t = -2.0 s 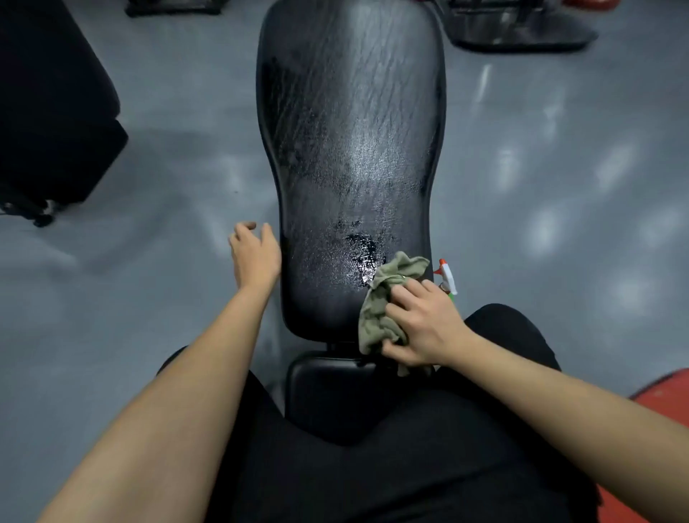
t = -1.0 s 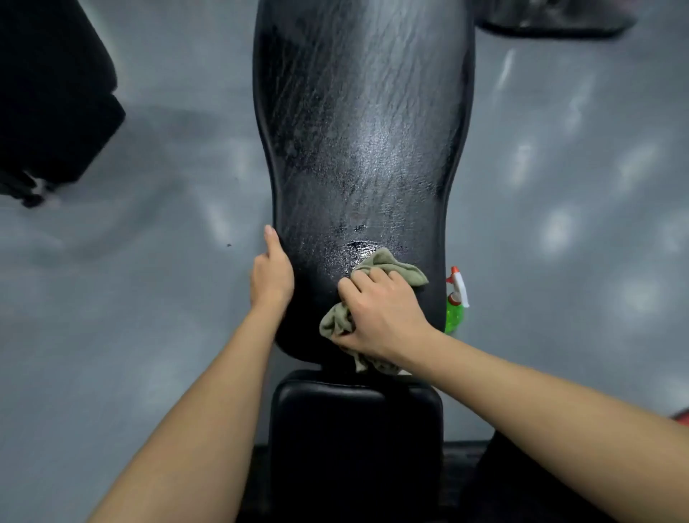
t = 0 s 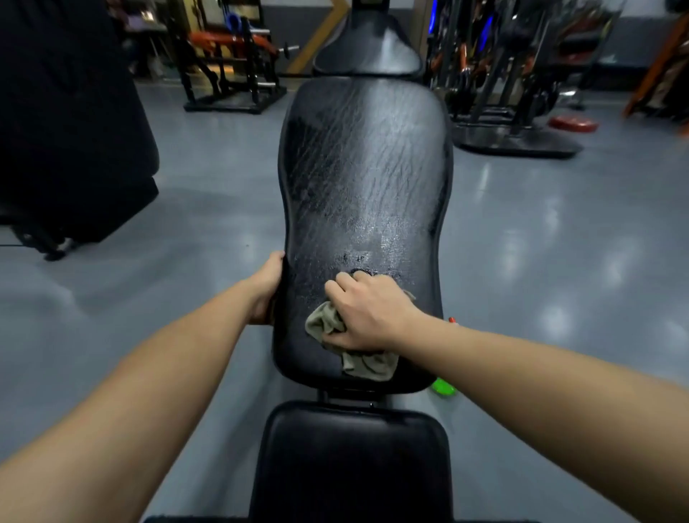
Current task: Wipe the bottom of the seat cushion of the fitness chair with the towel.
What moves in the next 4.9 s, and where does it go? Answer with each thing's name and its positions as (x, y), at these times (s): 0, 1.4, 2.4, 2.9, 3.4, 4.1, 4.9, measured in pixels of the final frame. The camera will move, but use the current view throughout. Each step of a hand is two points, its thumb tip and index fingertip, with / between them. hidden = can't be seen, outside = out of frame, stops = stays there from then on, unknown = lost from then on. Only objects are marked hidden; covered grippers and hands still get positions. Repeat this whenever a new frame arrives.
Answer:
olive green towel: (350, 334) (392, 346) (406, 306) (412, 230) (391, 327) (389, 238) (389, 239)
left hand: (288, 255)/(315, 291) (293, 237)/(279, 254) (327, 280)/(273, 259) (331, 280)/(286, 275) (328, 278)/(285, 273) stops
right hand: (319, 339)/(340, 303) (380, 360)/(394, 329) (397, 311)/(417, 295) (405, 224)/(424, 204) (385, 346)/(396, 317) (380, 247)/(405, 237) (376, 237)/(401, 223)

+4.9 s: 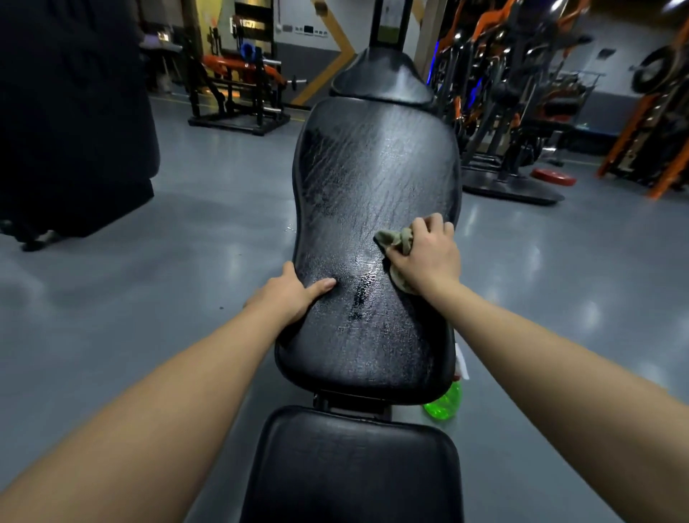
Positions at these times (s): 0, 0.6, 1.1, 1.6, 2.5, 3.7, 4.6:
olive green towel: (401, 250) (390, 326) (404, 264) (403, 282) (394, 303) (385, 304) (385, 320)
left hand: (335, 278)/(293, 274) (332, 276)/(285, 258) (333, 276)/(289, 270) (336, 276)/(290, 272) (332, 278)/(289, 265) stops
right hand: (388, 248)/(413, 237) (383, 336)/(395, 311) (397, 269)/(416, 262) (398, 282)/(413, 267) (388, 315)/(410, 286) (380, 316)/(405, 299) (374, 334)/(400, 310)

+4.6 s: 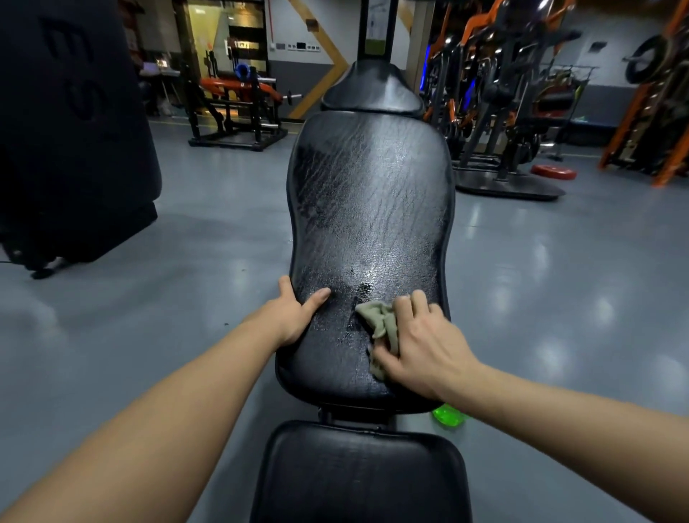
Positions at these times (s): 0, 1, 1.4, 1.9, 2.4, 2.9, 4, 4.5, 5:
olive green towel: (383, 329) (390, 311) (378, 344) (383, 329) (383, 296) (364, 386) (370, 256) (354, 364) (355, 266)
left hand: (327, 288)/(284, 279) (328, 288)/(286, 285) (327, 288)/(286, 280) (327, 290)/(287, 286) (325, 289)/(285, 283) (327, 289)/(283, 281) (326, 289)/(283, 281) (327, 289)/(284, 283) (274, 251)/(277, 272)
right hand: (372, 344)/(398, 319) (386, 323)/(397, 300) (373, 356)/(377, 338) (380, 342)/(390, 321) (374, 300)/(383, 282) (361, 405)/(356, 373) (367, 256)/(372, 241) (340, 388)/(360, 358) (350, 272)/(367, 258)

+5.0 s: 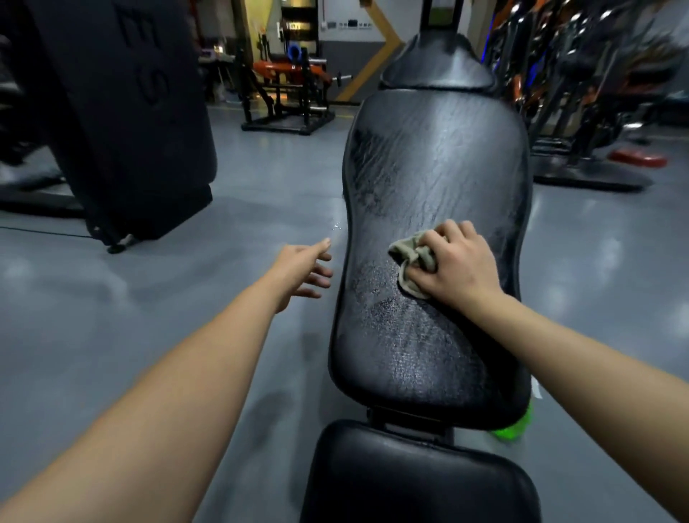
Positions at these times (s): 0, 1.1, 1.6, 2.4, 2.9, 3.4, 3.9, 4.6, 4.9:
olive green towel: (416, 260) (386, 236) (416, 244) (351, 263) (349, 276) (361, 256) (389, 240) (397, 265) (344, 371)
left hand: (330, 240)/(330, 262) (353, 237)/(359, 267) (337, 242)/(353, 276) (337, 279)/(346, 295) (320, 289)/(335, 297) (297, 297)/(308, 305) (312, 293)/(313, 306) (351, 269)/(330, 300) (352, 272)/(320, 320)
right hand: (410, 267)/(428, 251) (390, 247)/(393, 231) (414, 247)/(423, 237) (348, 279)/(343, 269) (338, 298)/(338, 288) (351, 282)/(350, 265) (381, 251)/(385, 240) (387, 284)/(397, 263) (344, 401)/(329, 352)

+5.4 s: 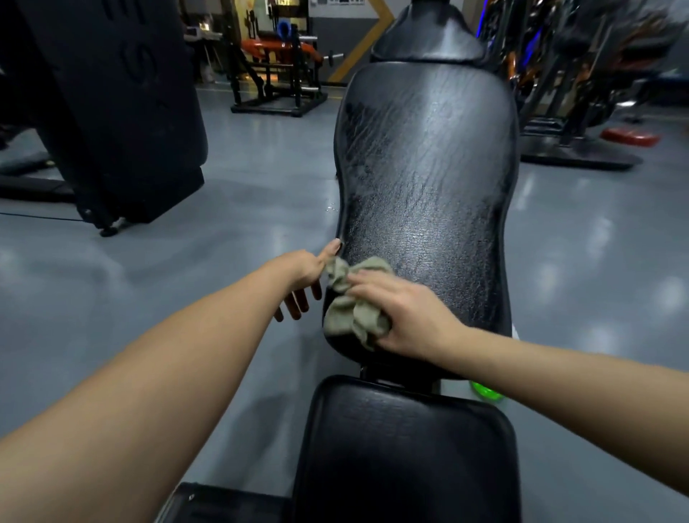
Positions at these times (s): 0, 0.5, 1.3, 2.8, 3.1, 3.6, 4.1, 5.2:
olive green towel: (356, 302) (441, 324) (522, 351) (466, 193) (443, 248) (464, 130) (484, 74) (483, 71)
left hand: (339, 239)/(316, 301) (351, 248)/(319, 277) (351, 247)/(316, 255) (362, 191)/(342, 196) (368, 195)/(339, 184) (430, 115)/(413, 101) (437, 112)/(414, 94) (435, 111)/(414, 93)
right hand: (363, 328)/(348, 297) (436, 329)/(448, 309) (522, 362)/(511, 331) (474, 207)/(473, 179) (458, 254)/(448, 235) (491, 121)/(491, 111) (482, 79)/(478, 81) (491, 59)/(491, 70)

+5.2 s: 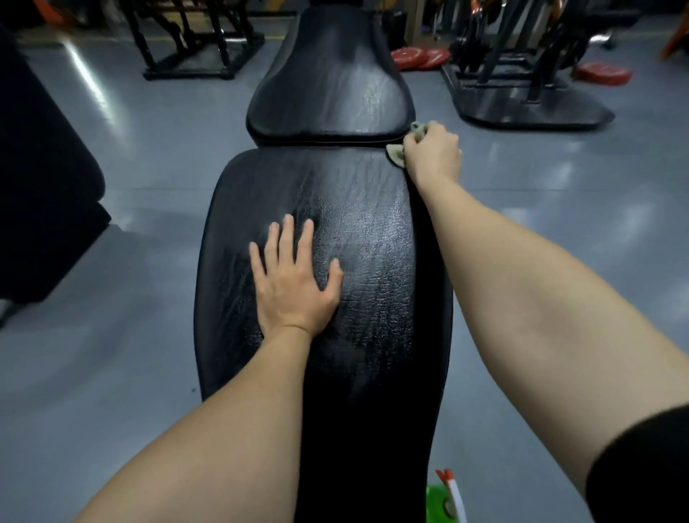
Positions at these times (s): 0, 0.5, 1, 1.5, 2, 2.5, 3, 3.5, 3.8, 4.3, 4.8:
olive green towel: (406, 147) (426, 176) (402, 145) (435, 190) (403, 148) (417, 163) (431, 161) (407, 147) (436, 163) (450, 175) (408, 145)
right hand: (414, 135)/(418, 142) (432, 165)/(446, 175) (404, 137)/(411, 151) (443, 183)/(445, 187) (410, 140)/(408, 141) (416, 157)/(418, 149) (411, 166)/(441, 162) (406, 143)/(406, 155) (432, 162)/(436, 170) (448, 172)/(451, 186) (406, 143)/(413, 149)

